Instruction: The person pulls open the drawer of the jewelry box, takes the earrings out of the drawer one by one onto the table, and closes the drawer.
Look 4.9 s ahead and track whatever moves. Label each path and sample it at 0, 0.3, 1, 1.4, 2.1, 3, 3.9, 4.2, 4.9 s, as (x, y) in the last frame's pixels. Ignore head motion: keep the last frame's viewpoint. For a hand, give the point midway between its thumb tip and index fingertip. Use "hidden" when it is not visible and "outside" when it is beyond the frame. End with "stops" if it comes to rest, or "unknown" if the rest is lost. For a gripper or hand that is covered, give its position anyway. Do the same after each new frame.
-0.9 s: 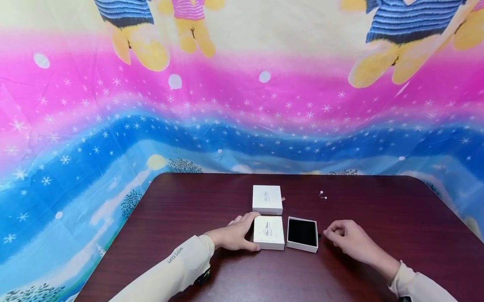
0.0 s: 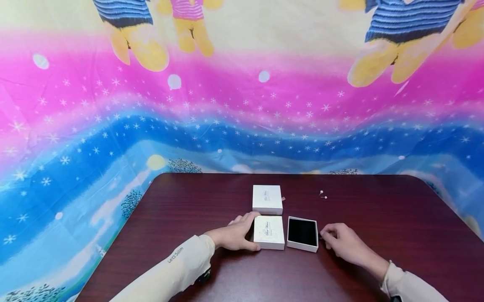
right hand: (324, 237) (321, 238) (319, 239) (319, 238) (317, 237) (314, 237) (312, 238) stops

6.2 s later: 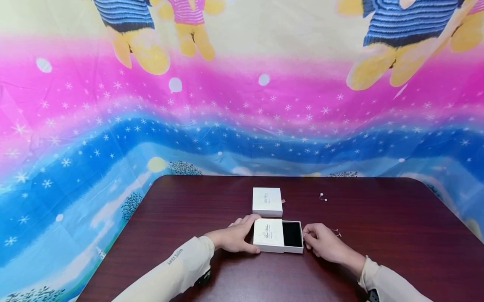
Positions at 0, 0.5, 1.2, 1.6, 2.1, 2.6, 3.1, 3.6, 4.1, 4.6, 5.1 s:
right hand: (306, 240) (304, 240) (302, 239) (302, 239) (300, 240) (299, 240) (299, 239) (298, 239) (296, 239) stops

